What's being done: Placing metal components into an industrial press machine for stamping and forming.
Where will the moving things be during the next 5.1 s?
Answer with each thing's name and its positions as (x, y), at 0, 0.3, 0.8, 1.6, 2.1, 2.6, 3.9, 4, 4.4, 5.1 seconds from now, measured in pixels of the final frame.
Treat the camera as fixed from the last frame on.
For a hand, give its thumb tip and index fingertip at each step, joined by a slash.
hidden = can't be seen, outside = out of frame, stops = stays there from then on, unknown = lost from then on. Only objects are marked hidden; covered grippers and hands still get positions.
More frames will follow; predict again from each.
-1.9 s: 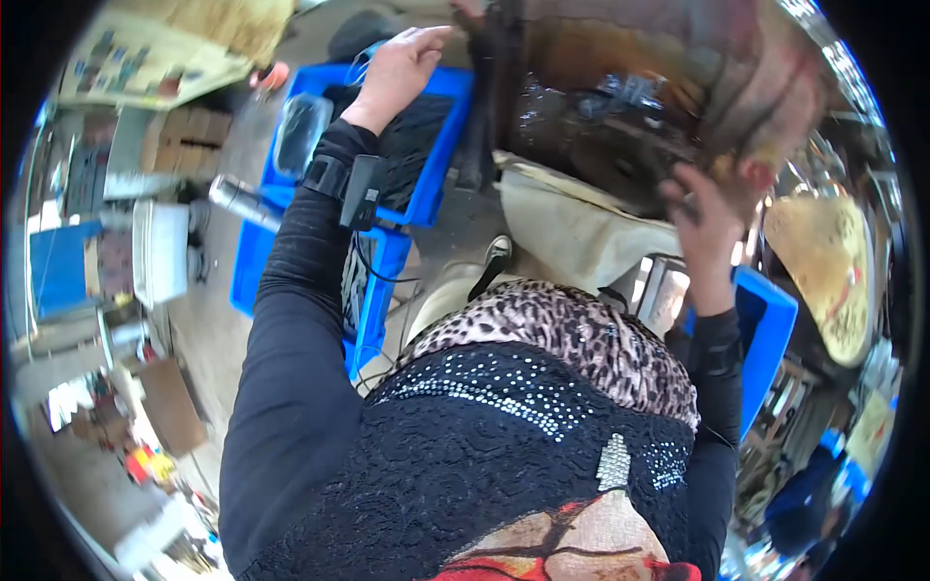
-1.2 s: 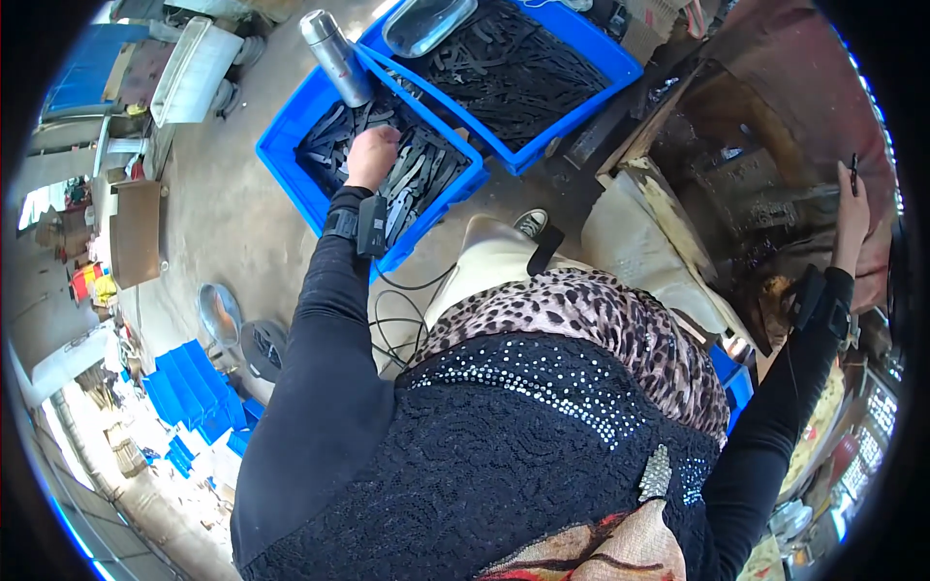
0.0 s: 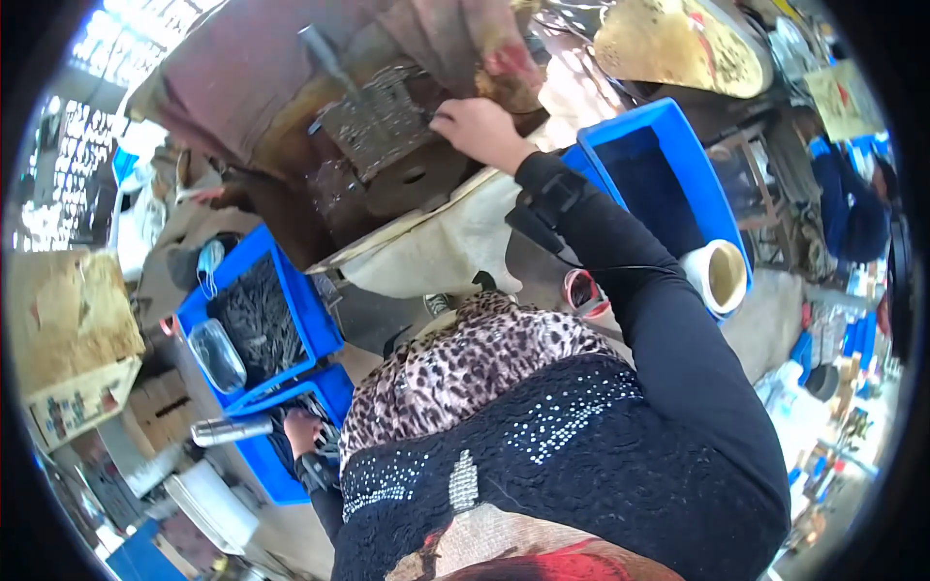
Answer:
small bunch of flat dark metal blanks: (434, 115) (405, 137) (391, 137) (378, 145) (401, 136) hidden hidden hidden (432, 130) hidden
flat dark metal blank: hidden hidden (279, 434) (314, 189) (337, 184) hidden hidden hidden hidden hidden
left hand: (311, 417)/(307, 417) (309, 450)/(309, 445) (283, 453)/(283, 445) (301, 211)/(304, 202) (326, 206)/(327, 199) (325, 214)/(322, 202) (297, 221)/(302, 199) (292, 231)/(299, 211) (306, 234)/(315, 215) (315, 227)/(323, 217)
right hand: (425, 122)/(436, 119) (414, 147)/(425, 147) (406, 147)/(416, 145) (405, 157)/(405, 152) (428, 147)/(433, 146) (417, 154)/(427, 150) (419, 153)/(430, 152) (418, 157)/(429, 156) (430, 135)/(443, 142) (390, 103)/(404, 102)

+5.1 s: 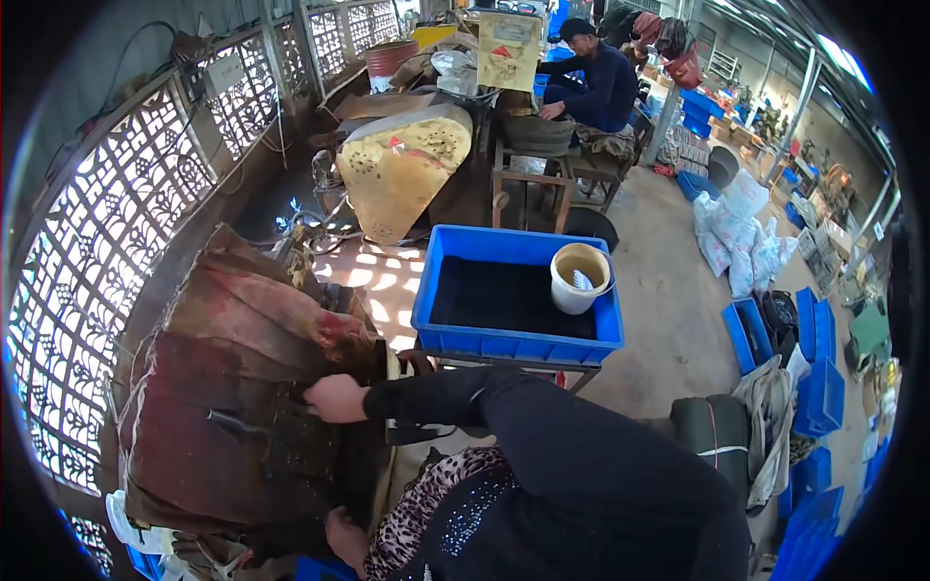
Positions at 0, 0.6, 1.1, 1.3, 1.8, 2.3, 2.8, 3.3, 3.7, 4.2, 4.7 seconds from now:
right hand: (316, 412)/(322, 405) (215, 437)/(217, 419) (213, 432)/(217, 424) (210, 424)/(213, 418) (211, 424)/(213, 420) (210, 428)/(213, 425) (213, 434)/(217, 432) (207, 428)/(211, 415) (207, 425)/(212, 412) (205, 425)/(209, 408) (208, 417)/(210, 402)

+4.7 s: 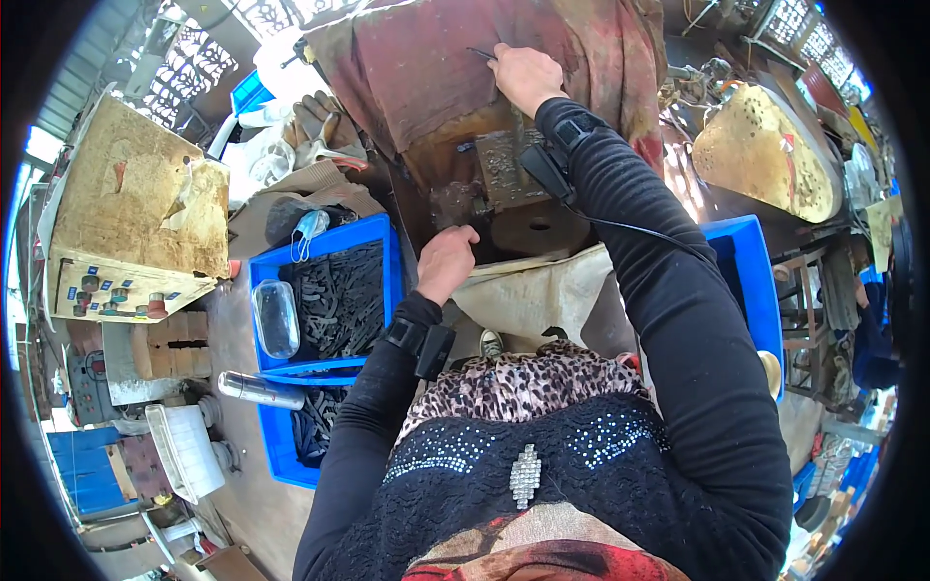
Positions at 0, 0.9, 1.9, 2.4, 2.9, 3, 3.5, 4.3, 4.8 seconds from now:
hinged metal clamp plate with lever handle: (519, 148) (522, 204) hidden hidden (531, 204) (531, 204) (530, 211) (527, 211) (523, 200)
small bunch of flat dark metal blanks: (484, 55) hidden (519, 173) (534, 181) (551, 191) (565, 189) (546, 289) (537, 298) (540, 278)
flat dark metal blank: hidden hidden hidden hidden (455, 190) (458, 173) (494, 185) (498, 191) hidden
left hand: (464, 247)/(472, 241) (453, 200)/(445, 202) (461, 203)/(458, 207) (483, 195)/(475, 200) (447, 210)/(459, 185) (440, 197)/(453, 174) (469, 192)/(484, 183) (466, 197)/(488, 188) (417, 194)/(427, 176)
right hand: (491, 66)/(505, 62) (531, 285)/(537, 276) (509, 192)/(513, 203) (545, 146)/(529, 159) (550, 182)/(534, 176) (562, 192)/(544, 190) (541, 308)/(538, 283) (547, 300)/(540, 285) (552, 272)/(541, 256)

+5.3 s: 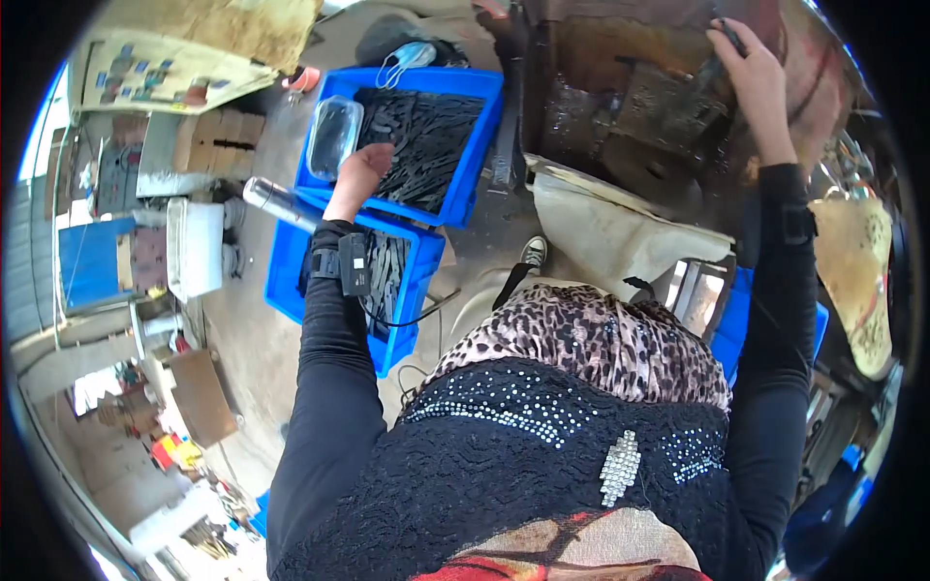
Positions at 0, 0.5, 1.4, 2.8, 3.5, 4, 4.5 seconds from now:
small bunch of flat dark metal blanks: (729, 35) outside (736, 140) (740, 134) outside (743, 4) (733, 0)
flat dark metal blank: hidden hidden hidden hidden (369, 131) (580, 81) (609, 116)
left hand: (387, 159)/(391, 145) (425, 158)/(429, 152) (445, 141)/(427, 141) (409, 131)/(405, 133) (370, 132)/(360, 113) (563, 111)/(581, 91) (587, 140)/(607, 136)
right hand: (718, 35)/(724, 21) (724, 2)/outside (735, 142)/(720, 114) (740, 140)/(730, 131) outside (727, 5)/(738, 6) (721, 4)/(731, 9)

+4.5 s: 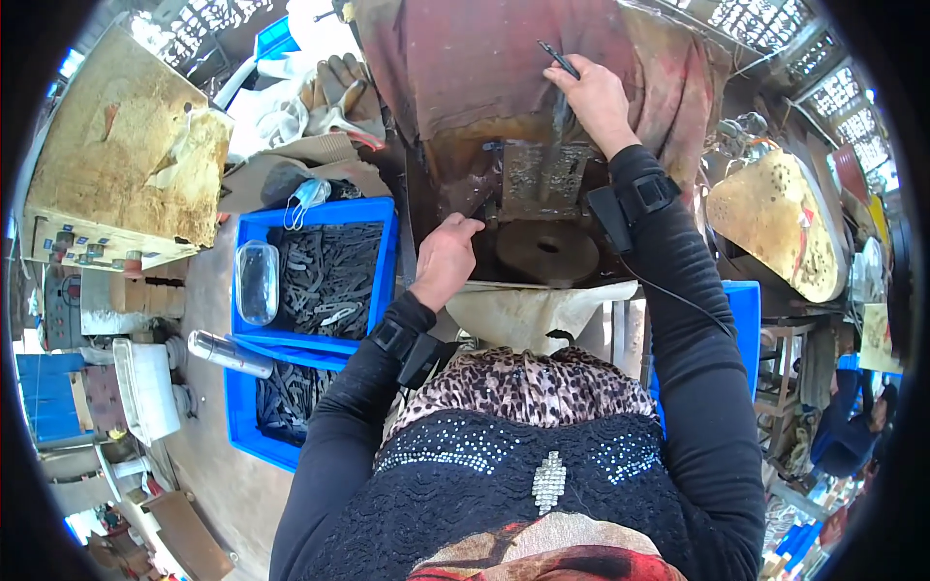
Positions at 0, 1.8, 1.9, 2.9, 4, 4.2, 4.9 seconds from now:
small bunch of flat dark metal blanks: (559, 60) (545, 60) (544, 60) hidden hidden (530, 60) (532, 53)
flat dark metal blank: (478, 211) (471, 214) (470, 215) (465, 217) (461, 217) (461, 217) (460, 193)
left hand: (465, 238)/(480, 229) (458, 241)/(468, 236) (458, 241)/(468, 236) (454, 238)/(461, 235) (452, 239)/(457, 236) (451, 240)/(457, 236) (457, 243)/(463, 240)

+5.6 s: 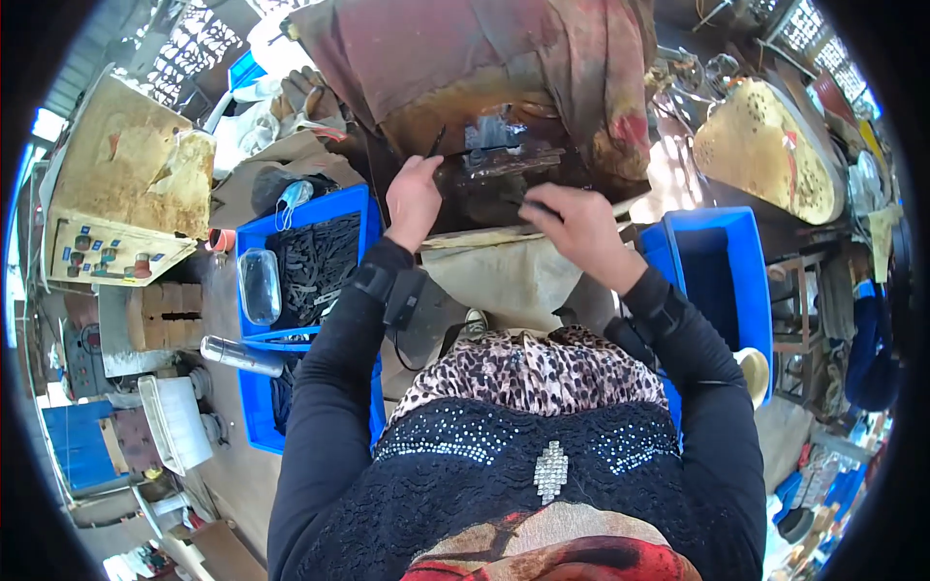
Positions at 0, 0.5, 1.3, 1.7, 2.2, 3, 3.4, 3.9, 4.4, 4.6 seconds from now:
hinged metal clamp plate with lever handle: (514, 171) (514, 195) (515, 197) (515, 197) (515, 197) (508, 196) (523, 201) (533, 204) (535, 201) (538, 174)
small bunch of flat dark metal blanks: (543, 209) (524, 277) (537, 179) (529, 189) (556, 204) (540, 283) (532, 297) (517, 297) (519, 295) (520, 240)
flat dark metal blank: hidden hidden (545, 172) (533, 186) (556, 204) hidden hidden hidden hidden hidden
flat dark metal blank: (434, 147) (447, 164) (489, 162) (478, 163) (497, 162) (476, 165) (497, 174) (491, 173) hidden hidden
left hand: (435, 176)/(442, 168) (450, 185)/(445, 186) (490, 185)/(483, 190) (489, 199)/(481, 197) (500, 172)/(504, 178) (456, 173)/(466, 164) (463, 180)/(482, 174) (455, 176)/(477, 169) (453, 182)/(472, 167) (417, 178)/(427, 156)
right hand: (531, 212)/(534, 195) (527, 285)/(525, 272) (534, 158)/(529, 156) (525, 175)/(518, 172) (546, 186)/(536, 187) (528, 298)/(526, 277) (530, 306)/(528, 286) (534, 301)/(529, 286) (535, 299)/(528, 281) (527, 251)/(525, 225)

